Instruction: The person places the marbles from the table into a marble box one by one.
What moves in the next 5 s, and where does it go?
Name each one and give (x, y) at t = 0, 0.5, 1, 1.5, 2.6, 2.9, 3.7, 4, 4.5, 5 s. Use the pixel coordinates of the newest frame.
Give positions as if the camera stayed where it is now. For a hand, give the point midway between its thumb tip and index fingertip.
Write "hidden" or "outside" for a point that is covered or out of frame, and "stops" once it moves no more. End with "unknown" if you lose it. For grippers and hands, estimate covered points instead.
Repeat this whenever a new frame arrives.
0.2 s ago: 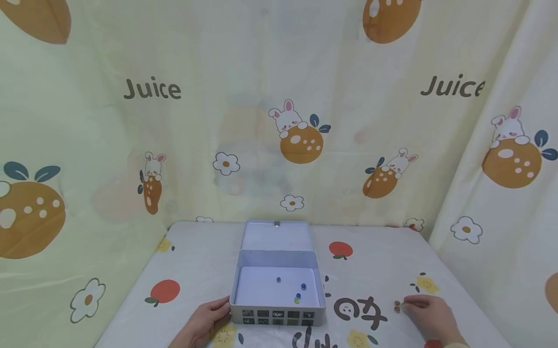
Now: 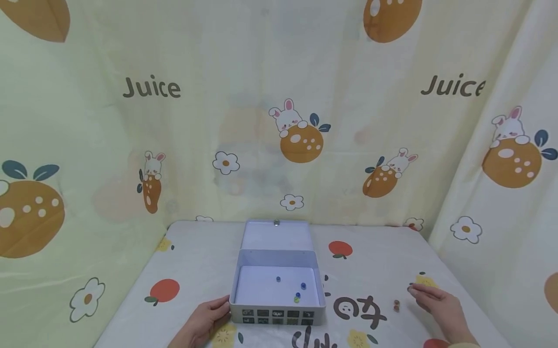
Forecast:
pale green glass marble: (410, 288) (372, 270) (299, 251) (287, 298) stops
brown glass marble: (397, 303) (397, 303) (397, 303) (397, 303) (397, 303) (397, 303) (397, 300) (401, 286) (373, 268) (301, 251)
right hand: (412, 286) (380, 263) (312, 246) (304, 245) (400, 269) (402, 283) (401, 295) (405, 280) (378, 260) (313, 245)

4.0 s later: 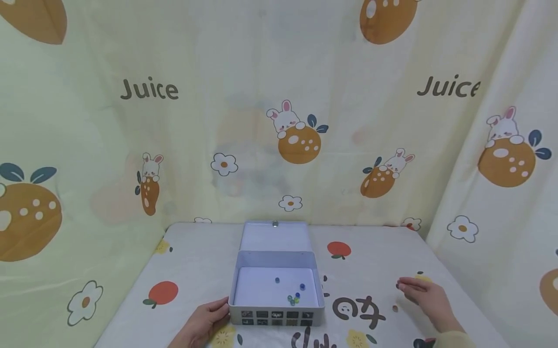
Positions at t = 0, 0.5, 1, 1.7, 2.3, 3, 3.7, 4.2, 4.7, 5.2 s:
brown glass marble: (398, 285) (371, 268) (299, 251) (282, 302) stops
brown glass marble: (395, 308) (395, 308) (395, 308) (395, 308) (395, 308) (395, 308) (393, 304) (401, 286) (349, 260) (300, 252)
right hand: (403, 280) (376, 260) (311, 245) (315, 245) (365, 250) (398, 287) (397, 298) (402, 278) (356, 253) (310, 244)

